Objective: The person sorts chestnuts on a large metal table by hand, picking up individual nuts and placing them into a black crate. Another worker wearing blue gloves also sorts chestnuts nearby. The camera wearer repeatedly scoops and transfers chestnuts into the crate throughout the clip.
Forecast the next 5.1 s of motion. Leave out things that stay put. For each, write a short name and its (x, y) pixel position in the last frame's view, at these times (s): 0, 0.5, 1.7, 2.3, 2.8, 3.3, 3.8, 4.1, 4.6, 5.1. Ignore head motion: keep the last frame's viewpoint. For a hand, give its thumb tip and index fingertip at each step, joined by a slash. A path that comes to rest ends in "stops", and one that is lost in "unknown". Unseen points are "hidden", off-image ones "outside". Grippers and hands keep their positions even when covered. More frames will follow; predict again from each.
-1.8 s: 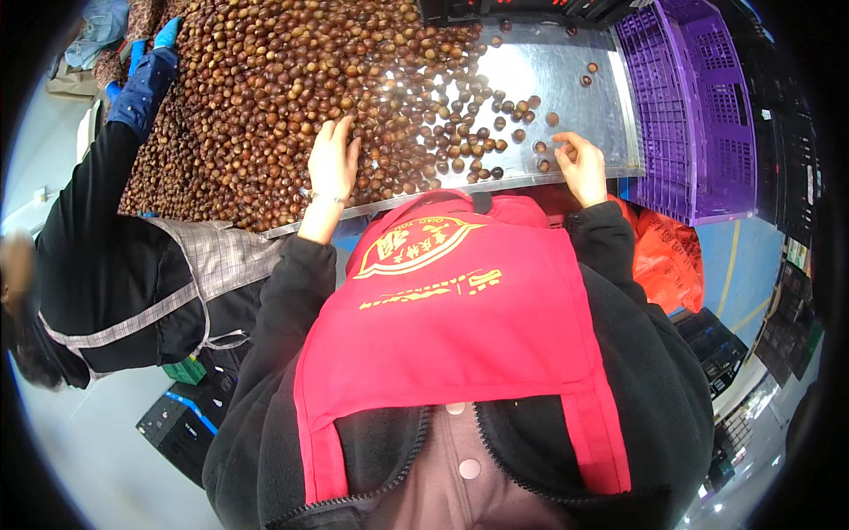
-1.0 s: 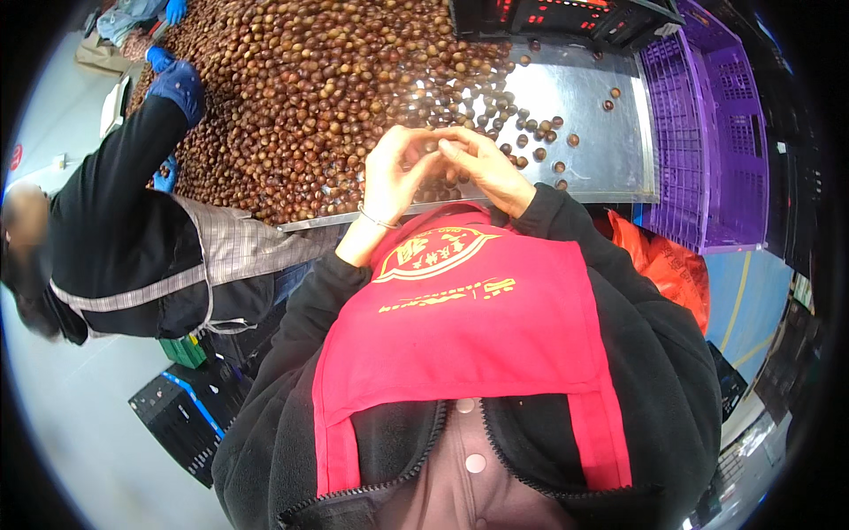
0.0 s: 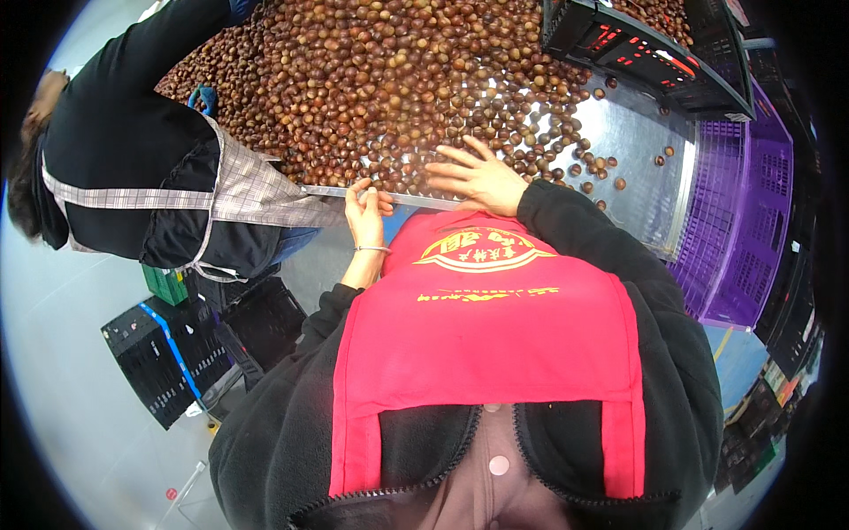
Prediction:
round brown chestnut: hidden hidden (447, 150) (453, 154) (478, 146) hidden hidden hidden hidden hidden
left hand: (372, 188)/(368, 180) (421, 183)/(422, 177) (447, 161)/(444, 139) (449, 167)/(448, 146) (458, 180)/(451, 147) (376, 139)/(369, 132) (399, 137)/(390, 132) (442, 152)/(431, 123) (402, 114)/(370, 89) (497, 132)/(492, 97)
right hand: (458, 208)/(432, 181) (478, 180)/(474, 159) (453, 158)/(451, 141) (457, 158)/(456, 148) (491, 137)/(485, 127) (607, 26)/(602, 4) (465, 144)/(453, 143) (539, 89)/(509, 84) (562, 86)/(550, 71) (542, 118)/(533, 107)

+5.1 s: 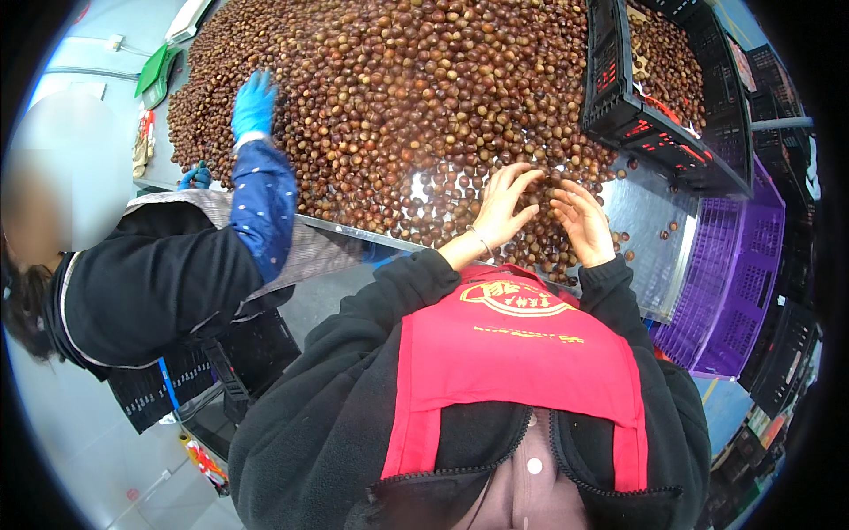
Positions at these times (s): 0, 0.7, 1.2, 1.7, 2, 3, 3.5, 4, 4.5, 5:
round brown chestnut: hidden hidden hidden (493, 161) (492, 172) (502, 176) hidden hidden hidden hidden
round brown chestnut: hidden hidden hidden hidden hidden hidden hidden (531, 119) (530, 158) (530, 177)
left hand: (531, 203)/(533, 170) (437, 112)/(435, 106) (448, 103)/(438, 87) (493, 175)/(494, 150) (485, 183)/(492, 165) (496, 188)/(503, 165) (534, 98)/(530, 87) (530, 122)/(533, 109) (522, 168)/(532, 150) (515, 186)/(533, 168)
right hand: (571, 195)/(563, 182) (554, 191)/(544, 184) (547, 197)/(537, 192) (502, 171)/(489, 159) (500, 179)/(484, 168) (505, 180)/(499, 175) (541, 193)/(553, 168) (552, 171)/(547, 165) (536, 168)/(520, 167) (536, 182)/(519, 189)

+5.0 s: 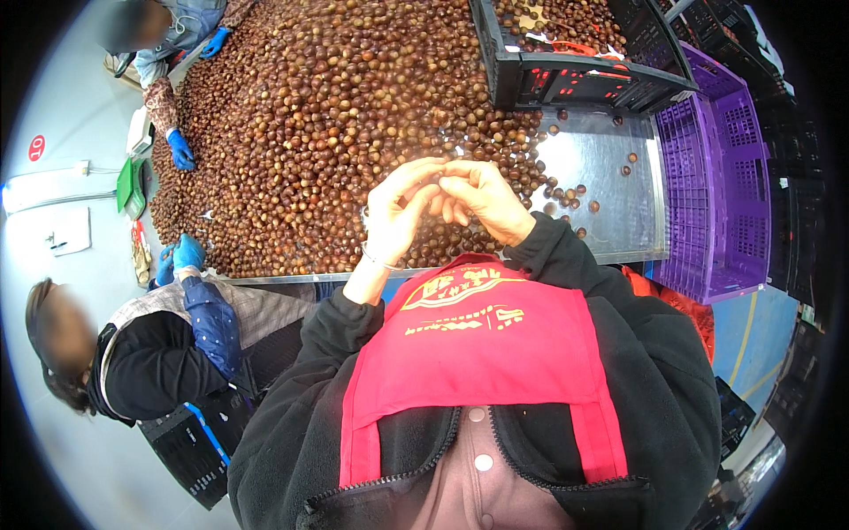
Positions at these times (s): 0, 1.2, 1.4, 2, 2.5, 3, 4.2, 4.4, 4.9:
round brown chestnut: hidden hidden hidden hidden hidden (491, 168) (480, 170) (478, 174) (472, 178)
left hand: (430, 190)/(439, 167) (414, 199)/(413, 179) (415, 199)/(416, 182) (419, 201)/(423, 188) (423, 202)/(427, 189) (419, 201)/(423, 192) (465, 180)/(462, 154) (474, 191)/(472, 163) (469, 189)/(474, 169)
right hand: (442, 179)/(431, 192) (568, 59)/(591, 38) (504, 124)/(503, 115) (469, 160)/(470, 150) (476, 172)/(464, 155) (488, 170)/(487, 165) (484, 178)/(472, 149) (480, 180)/(480, 140) (477, 183)/(469, 154)

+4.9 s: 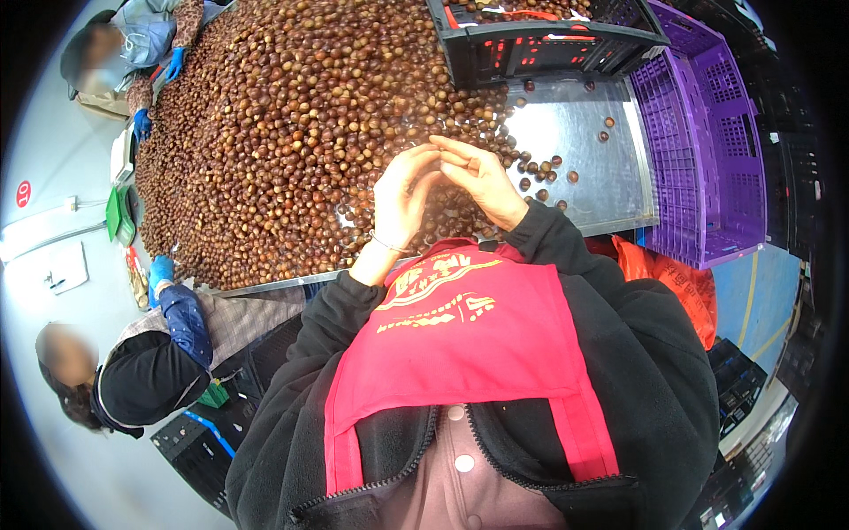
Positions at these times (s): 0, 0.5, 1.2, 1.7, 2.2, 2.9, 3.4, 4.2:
left hand: (435, 175)/(436, 153) (431, 179)/(436, 161) (337, 128)/(313, 111) (426, 141)/(398, 109) (422, 183)/(426, 165) (350, 186)/(330, 166) (437, 174)/(427, 139) (293, 228)/(295, 219)
right hand: (442, 167)/(431, 138) (441, 170)/(428, 147) (508, 125)/(504, 105) (494, 136)/(492, 110) (461, 108)/(455, 100) (466, 175)/(460, 156) (432, 238)/(428, 222) (464, 138)/(452, 125)

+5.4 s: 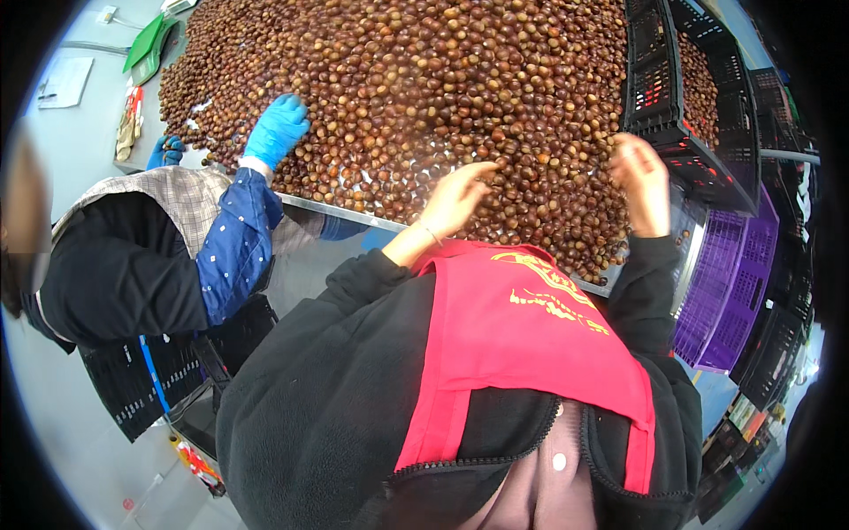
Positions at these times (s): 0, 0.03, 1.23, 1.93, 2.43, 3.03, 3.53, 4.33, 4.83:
left hand: (483, 191)/(496, 167) (473, 185)/(483, 167) (467, 154)/(443, 115) (374, 104)/(357, 90) (463, 157)/(449, 132) (307, 202)/(299, 187) (307, 193)/(300, 171) (480, 162)/(477, 138) (477, 168)/(479, 145)
right hand: (621, 152)/(612, 142) (647, 141)/(635, 130) (494, 212)/(485, 203) (500, 210)/(493, 202) (502, 211)/(494, 202) (501, 212)/(492, 204) (503, 213)/(494, 204) (495, 159)/(477, 148) (485, 160)/(469, 150)

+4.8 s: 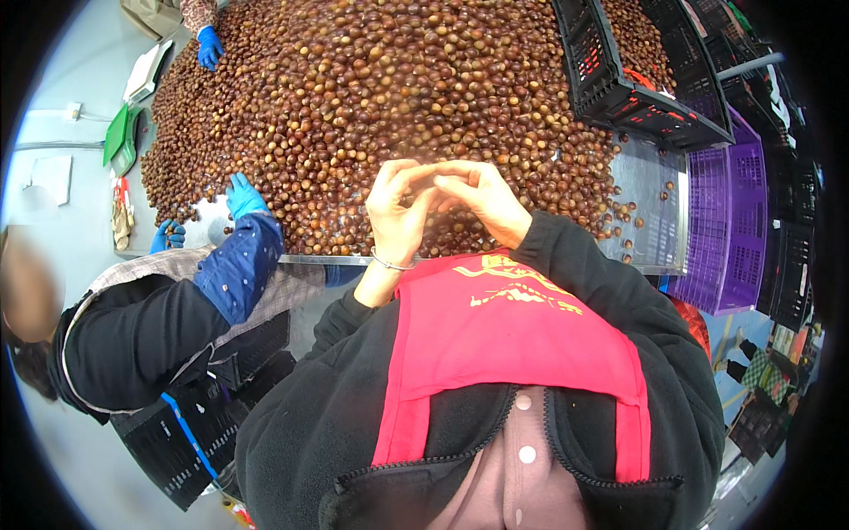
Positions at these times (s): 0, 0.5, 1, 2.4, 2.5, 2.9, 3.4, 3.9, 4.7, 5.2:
left hand: (435, 188)/(430, 167) (442, 193)/(441, 172) (442, 182)/(435, 161) (358, 117)/(356, 105) (359, 120)/(356, 107) (409, 116)/(391, 94) (477, 137)/(463, 120) (435, 190)/(437, 161) (335, 140)/(328, 125) (369, 121)/(351, 113)
right hand: (439, 179)/(424, 174) (447, 182)/(435, 179) (452, 175)/(447, 164) (518, 108)/(515, 93) (491, 116)/(487, 97) (433, 109)/(424, 83) (483, 154)/(471, 118) (512, 171)/(507, 151) (561, 185)/(563, 176) (554, 194)/(552, 187)

